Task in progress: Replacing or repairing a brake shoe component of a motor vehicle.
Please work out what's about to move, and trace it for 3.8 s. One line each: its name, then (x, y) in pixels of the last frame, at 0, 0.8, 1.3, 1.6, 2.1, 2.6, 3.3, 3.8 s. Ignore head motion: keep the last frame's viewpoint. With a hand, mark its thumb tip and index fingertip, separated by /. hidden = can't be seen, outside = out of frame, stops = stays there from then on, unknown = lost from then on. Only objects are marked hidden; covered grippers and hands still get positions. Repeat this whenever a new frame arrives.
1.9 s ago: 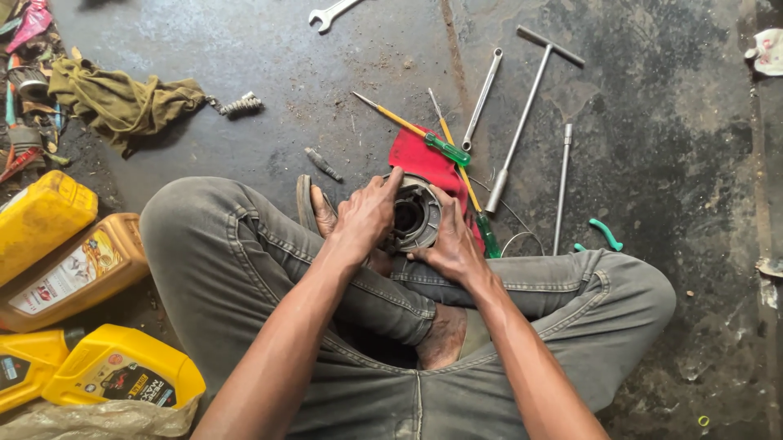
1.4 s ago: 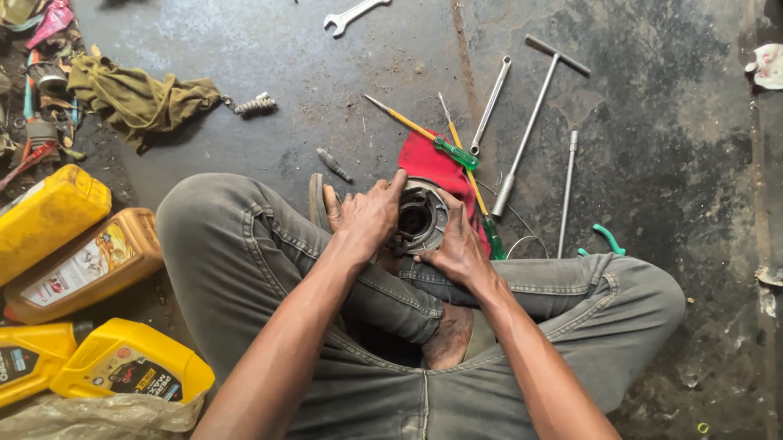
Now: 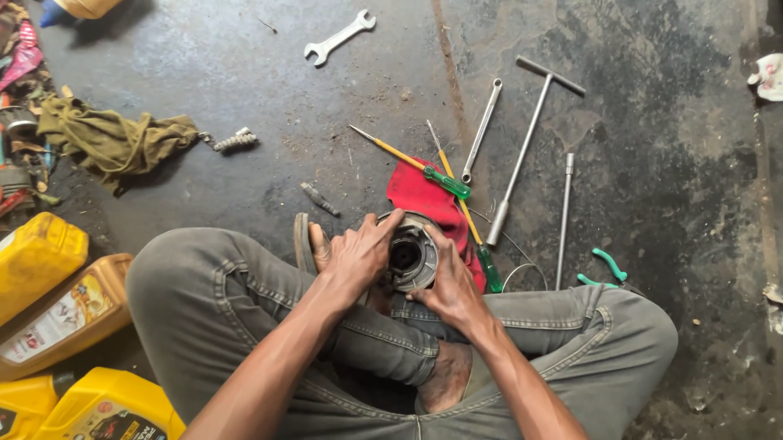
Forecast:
left hand: (385, 237)/(398, 210) (381, 240)/(395, 214) (414, 253)/(402, 216) (416, 233)/(405, 221) (412, 227)/(400, 213) (416, 227)/(402, 212) (412, 238)/(406, 223) (411, 241)/(401, 222)
right hand: (409, 297)/(431, 226) (405, 293)/(434, 229) (426, 253)/(431, 239) (429, 244)/(430, 225) (436, 243)/(434, 229) stops

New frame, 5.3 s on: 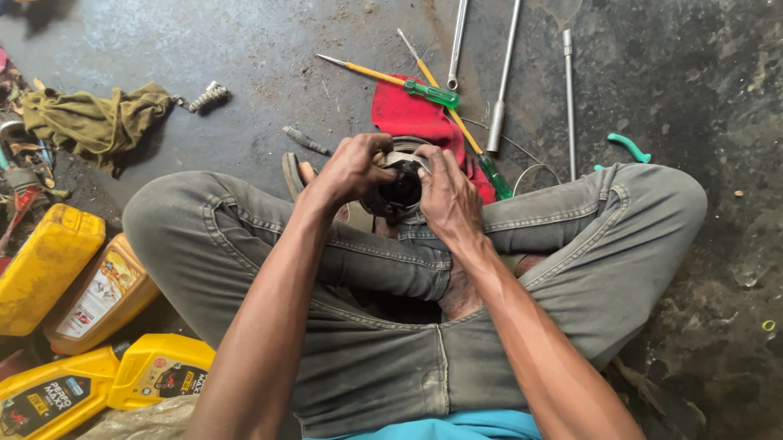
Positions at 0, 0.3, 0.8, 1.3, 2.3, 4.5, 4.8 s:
spring-linked pair of metal brake shoes: (400, 187) (400, 183) (396, 186) (401, 186) (404, 184) (383, 194) (405, 193)
left hand: (393, 176)/(388, 155) (390, 178)/(388, 150) (393, 184)/(392, 160) (391, 183)/(390, 157) (402, 178)/(398, 157) (373, 186)/(369, 169) (400, 185)/(404, 174)
right hand: (421, 168)/(420, 150) (420, 168)/(417, 149) (419, 179)/(412, 154) (416, 185)/(408, 150) (420, 179)/(418, 150) (393, 195)/(392, 178) (423, 188)/(425, 163)

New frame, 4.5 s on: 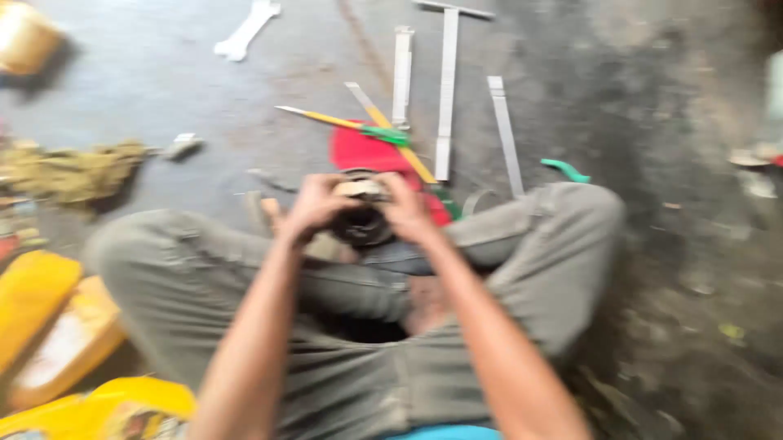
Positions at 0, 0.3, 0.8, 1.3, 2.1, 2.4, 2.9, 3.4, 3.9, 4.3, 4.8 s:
spring-linked pair of metal brake shoes: (361, 205) (380, 201) (383, 191) (385, 189) (387, 188) (388, 189) (388, 187) (386, 185) (386, 184) (381, 175) (379, 183)
left hand: (350, 197)/(346, 184) (375, 193)/(378, 184) (381, 186)/(380, 180) (382, 180)/(380, 171) (388, 179)/(383, 168) (390, 177)/(383, 168) (386, 174)/(374, 169) (386, 170)/(372, 166) (382, 169)/(367, 165) (369, 161)/(351, 167) (375, 167)/(361, 154)
right hand: (370, 205)/(368, 191) (396, 194)/(395, 171) (397, 187)/(396, 166) (398, 184)/(397, 161) (401, 185)/(401, 162) (402, 184)/(404, 162) (398, 179)/(403, 159) (396, 180)/(397, 156) stops

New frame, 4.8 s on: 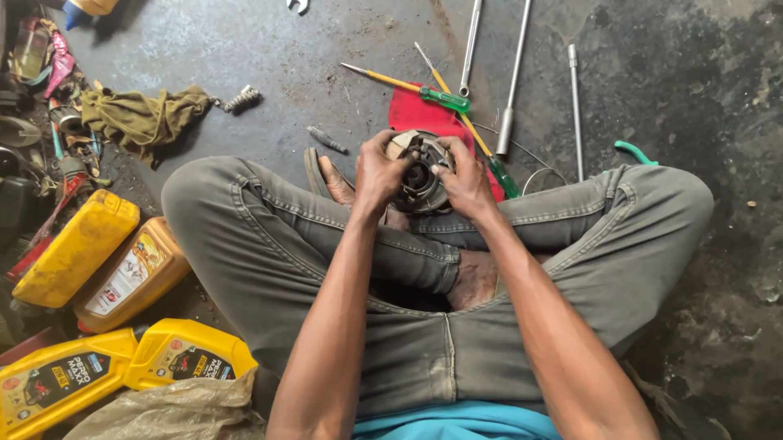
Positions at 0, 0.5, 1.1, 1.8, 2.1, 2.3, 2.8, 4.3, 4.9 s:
spring-linked pair of metal brake shoes: (417, 170) (419, 170) (419, 171) (420, 170) (423, 170) (425, 169) (425, 169) (389, 231) (398, 245)
left hand: (416, 153)/(403, 137) (416, 157)/(405, 142) (413, 155)/(406, 144) (415, 153)/(407, 148) (419, 152)/(409, 147) (422, 152)/(418, 144) (416, 159)/(411, 151) (372, 216)/(380, 204) (364, 214)/(371, 209)
right hand: (433, 167)/(440, 141) (432, 173)/(432, 147) (433, 174)/(432, 147) (433, 176)/(430, 147) (435, 175)/(431, 146) (436, 173)/(435, 144) (440, 174)/(443, 148) (416, 240)/(402, 198) (427, 229)/(413, 187)

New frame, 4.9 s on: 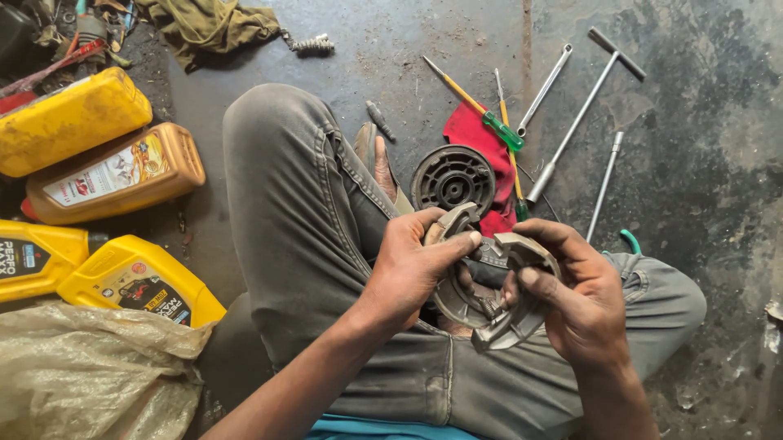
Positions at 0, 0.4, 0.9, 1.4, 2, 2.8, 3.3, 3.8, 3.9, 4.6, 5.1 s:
spring-linked pair of metal brake shoes: (492, 277) (490, 297) (477, 301) (470, 309) (467, 311) (460, 300) (456, 296) (454, 295) (454, 295) (456, 293) (457, 301)
left hand: (476, 236)/(477, 233) (485, 270)/(488, 266) (471, 265)/(478, 264) (467, 267)/(479, 265) (466, 269)/(476, 267) (462, 270)/(467, 269) (455, 268)/(466, 262) (453, 269)/(468, 259) (454, 271)/(466, 261) (456, 266)/(462, 255) (439, 237)/(462, 254)
right hand: (530, 274)/(522, 230) (524, 296)/(510, 251) (534, 275)/(514, 233) (523, 260)/(490, 242) (505, 268)/(486, 256) (497, 262)/(486, 248) (491, 258)/(484, 244) (489, 256)/(481, 242) (490, 256)/(483, 242) (468, 275)/(483, 237) (476, 276)/(484, 249)

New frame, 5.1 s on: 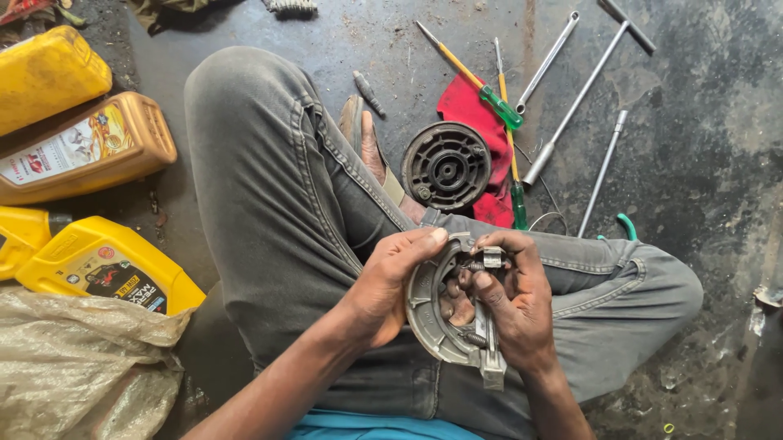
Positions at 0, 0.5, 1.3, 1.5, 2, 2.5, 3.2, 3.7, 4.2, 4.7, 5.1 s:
spring-linked pair of metal brake shoes: (456, 302) (461, 301) (460, 294) (458, 295) (457, 292) (459, 284) (457, 289) (456, 292) (451, 292) (444, 292) (447, 283)
left hand: (438, 232)/(463, 251) (441, 231)/(462, 251) (453, 255)/(457, 244) (450, 257)/(457, 249) (453, 268)/(459, 250) (448, 256)/(446, 235) (450, 260)/(453, 245) (447, 261)/(454, 246) (442, 268)/(451, 262) (437, 270)/(444, 264) (441, 265)/(446, 259)
right hand: (477, 275)/(485, 244) (473, 273)/(481, 244) (483, 278)/(488, 236) (485, 280)/(487, 234) (473, 282)/(482, 241) (470, 277)/(481, 241) (470, 281)/(478, 241) (462, 286)/(473, 245) (458, 281)/(468, 243) (456, 284)/(465, 245) (460, 279)/(473, 239)

